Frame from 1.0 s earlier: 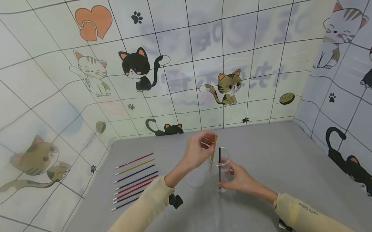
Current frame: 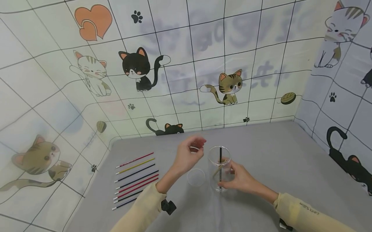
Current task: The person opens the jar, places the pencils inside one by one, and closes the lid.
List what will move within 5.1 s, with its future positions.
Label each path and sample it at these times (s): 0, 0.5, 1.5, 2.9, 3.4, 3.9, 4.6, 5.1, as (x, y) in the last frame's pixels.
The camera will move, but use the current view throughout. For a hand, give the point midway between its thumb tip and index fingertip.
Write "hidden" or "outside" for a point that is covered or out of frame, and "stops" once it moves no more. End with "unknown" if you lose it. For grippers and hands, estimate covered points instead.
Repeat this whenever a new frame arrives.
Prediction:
left hand: (207, 146) (201, 150) (175, 163) (152, 183) (150, 185) (151, 186) stops

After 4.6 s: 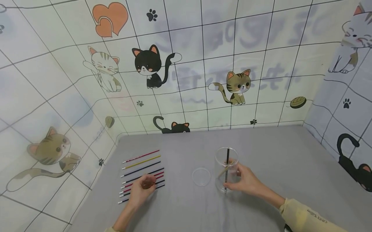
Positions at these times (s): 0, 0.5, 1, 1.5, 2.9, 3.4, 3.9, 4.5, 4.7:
dark blue striped pencil: (142, 194) (142, 194) (142, 194) (141, 196) (162, 172) (187, 155) (218, 141) (230, 134) (228, 136)
left hand: (158, 183) (158, 185) (159, 188) (161, 188) (176, 158) (199, 140) (228, 126) (238, 117) (234, 118)

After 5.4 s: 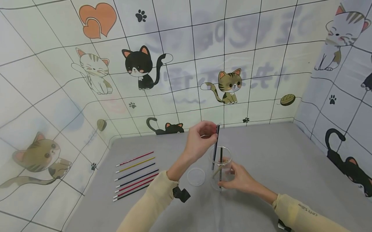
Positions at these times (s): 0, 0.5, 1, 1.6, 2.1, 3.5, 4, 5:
dark blue striped pencil: (216, 148) (214, 153) (213, 157) (218, 161) stops
left hand: (219, 132) (217, 138) (216, 140) (194, 142) (177, 151) (152, 176) (149, 178) (148, 183)

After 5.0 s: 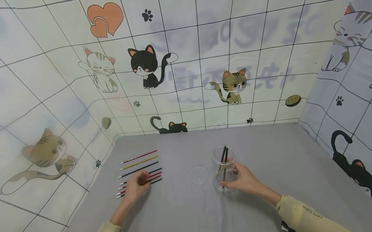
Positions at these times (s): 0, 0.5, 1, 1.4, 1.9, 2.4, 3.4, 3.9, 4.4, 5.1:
black striped pencil: (139, 188) (139, 188) (139, 188) (140, 188) (139, 188) (139, 188) (143, 180) (157, 170) (184, 150) (224, 134)
left hand: (152, 181) (153, 181) (152, 182) (153, 182) (152, 181) (153, 183) (157, 172) (169, 159) (193, 139) (230, 123)

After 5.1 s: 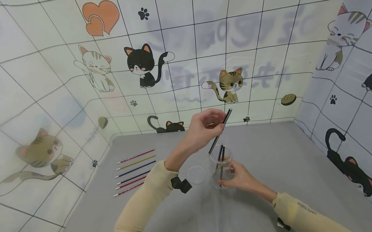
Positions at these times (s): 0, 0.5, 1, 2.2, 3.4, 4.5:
black striped pencil: (220, 132) (225, 134) (217, 146) (214, 159) (214, 159) (217, 163)
left hand: (226, 122) (230, 123) (221, 135) (207, 140) (219, 143) (174, 151)

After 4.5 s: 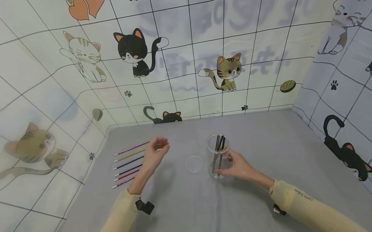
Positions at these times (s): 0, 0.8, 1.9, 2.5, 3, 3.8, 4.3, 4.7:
red patterned pencil: (129, 180) (129, 180) (129, 180) (129, 180) (133, 178) (140, 169) (163, 153) (189, 139)
left hand: (171, 143) (152, 161) (148, 168) (149, 169) (152, 170) (159, 155) (180, 136) (204, 123)

